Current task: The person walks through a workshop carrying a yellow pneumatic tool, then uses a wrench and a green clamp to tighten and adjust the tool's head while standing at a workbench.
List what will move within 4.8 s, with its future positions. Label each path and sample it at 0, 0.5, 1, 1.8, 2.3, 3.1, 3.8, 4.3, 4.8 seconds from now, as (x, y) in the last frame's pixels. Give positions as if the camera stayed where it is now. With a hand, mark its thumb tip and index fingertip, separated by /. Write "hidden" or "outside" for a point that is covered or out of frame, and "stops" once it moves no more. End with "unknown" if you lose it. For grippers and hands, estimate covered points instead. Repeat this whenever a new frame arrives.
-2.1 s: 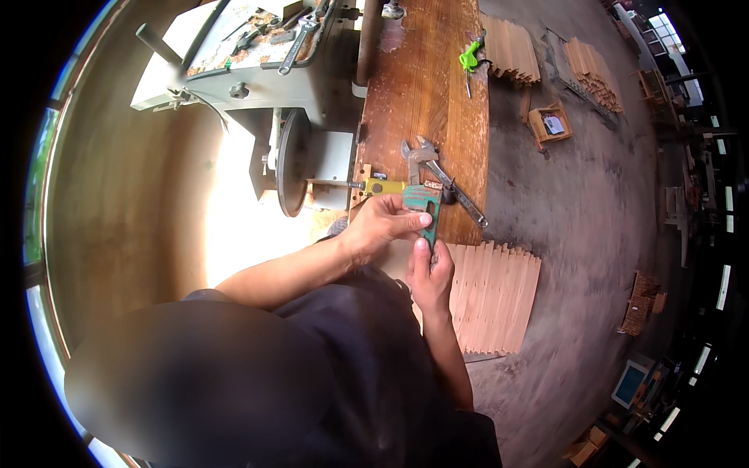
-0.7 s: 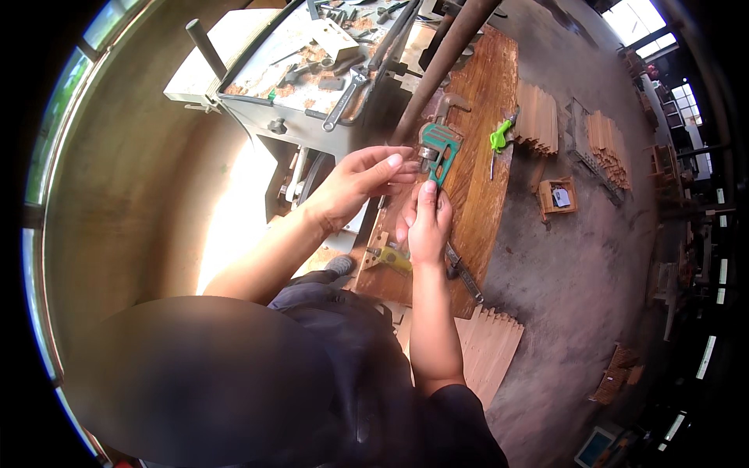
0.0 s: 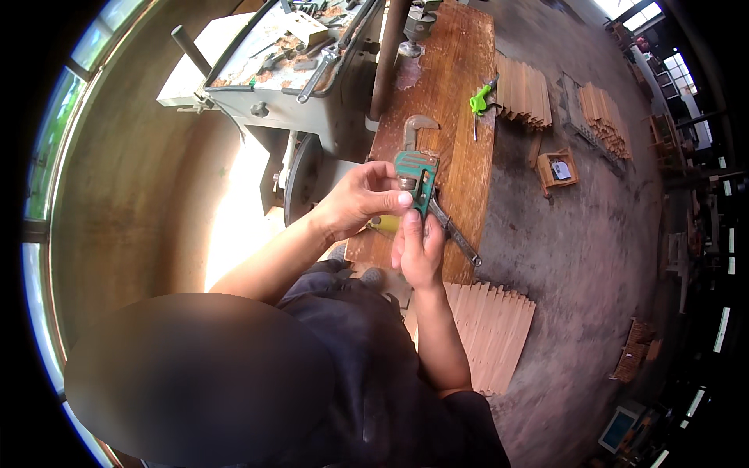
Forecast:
green pipe wrench: (417, 170) (416, 183) (422, 216) (436, 233) (431, 233) (427, 287) (428, 279) (420, 269) (417, 271)
yellow pneumatic angle tool: (385, 223) (385, 223) (385, 223) (385, 223) (385, 223) (385, 223) (423, 245) (412, 246) (407, 246)
left hand: (407, 194)/(409, 185) (403, 192)/(412, 195) (416, 229)/(417, 230) (419, 241)/(423, 246) (424, 247)/(418, 244) (410, 289)/(408, 273) (407, 269)/(405, 256) (395, 267)/(396, 262) (391, 268)/(394, 263)
right hand: (412, 210)/(401, 223) (416, 222)/(406, 242) (416, 249)/(412, 266) (415, 256)/(418, 262) (415, 253)/(419, 266) (419, 297)/(416, 303) (422, 284)/(429, 292) (417, 277)/(431, 273) (412, 278)/(427, 271)

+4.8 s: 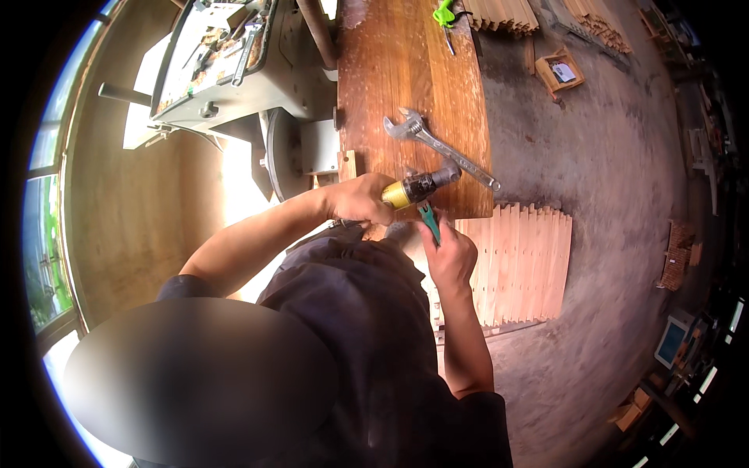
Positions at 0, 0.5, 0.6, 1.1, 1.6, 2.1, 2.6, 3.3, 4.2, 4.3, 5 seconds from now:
green pipe wrench: (427, 215) (432, 229) (433, 228) (421, 214) (437, 224) (428, 242) (413, 237) (394, 242) (399, 235) (402, 231) (414, 226)
yellow pneumatic angle tool: (399, 194) (391, 217) (391, 211) (390, 198) (391, 233) (373, 223) (362, 209) (351, 225) (358, 209) (361, 204) (369, 196)
left hand: (393, 222)/(396, 215) (380, 248)/(389, 244) (385, 247)/(391, 238) (391, 230)/(417, 183) (385, 250)/(418, 218) (393, 235)/(410, 214) (381, 237)/(418, 178) (367, 243)/(402, 195) (359, 241)/(404, 177) (359, 234)/(405, 179) (396, 165)/(412, 186)
right hand: (423, 224)/(439, 213) (430, 230)/(444, 207) (427, 229)/(441, 207) (427, 225)/(430, 224) (429, 272)/(430, 245) (452, 248)/(431, 243) (429, 242)/(419, 242) (406, 255)/(399, 252) (419, 236)/(392, 241) (422, 233)/(396, 235) (427, 228)/(409, 230)

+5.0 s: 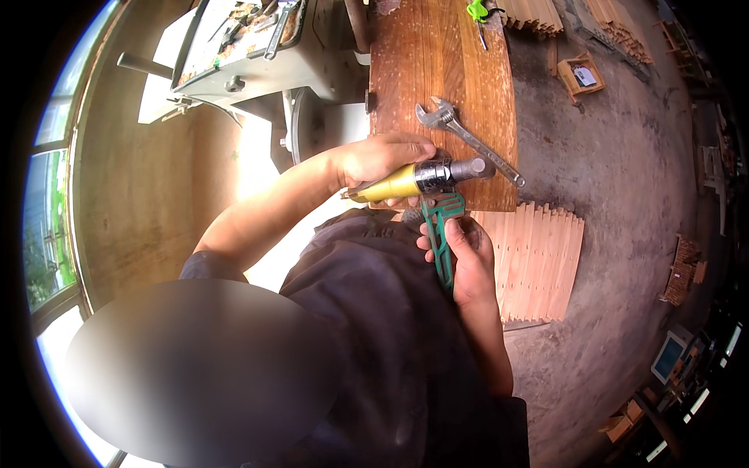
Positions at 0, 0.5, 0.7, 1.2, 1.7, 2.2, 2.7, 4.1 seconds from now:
green pipe wrench: (442, 214) (436, 216) (438, 218) (442, 226) (447, 220) (445, 230) (443, 233) (442, 221)
left hand: (430, 152)/(443, 175) (423, 148)/(426, 167) (424, 147)/(432, 162) (434, 226)/(443, 157) (431, 223)/(448, 158) (432, 234)/(449, 161) (420, 244)/(451, 168) (409, 241)/(456, 160)
right hand: (456, 217)/(436, 218) (463, 220)/(430, 223) (463, 223)/(431, 229) (465, 219)/(434, 225) (476, 217)/(436, 229) (475, 220)/(436, 234) (470, 225)/(449, 239) (465, 228)/(445, 232)

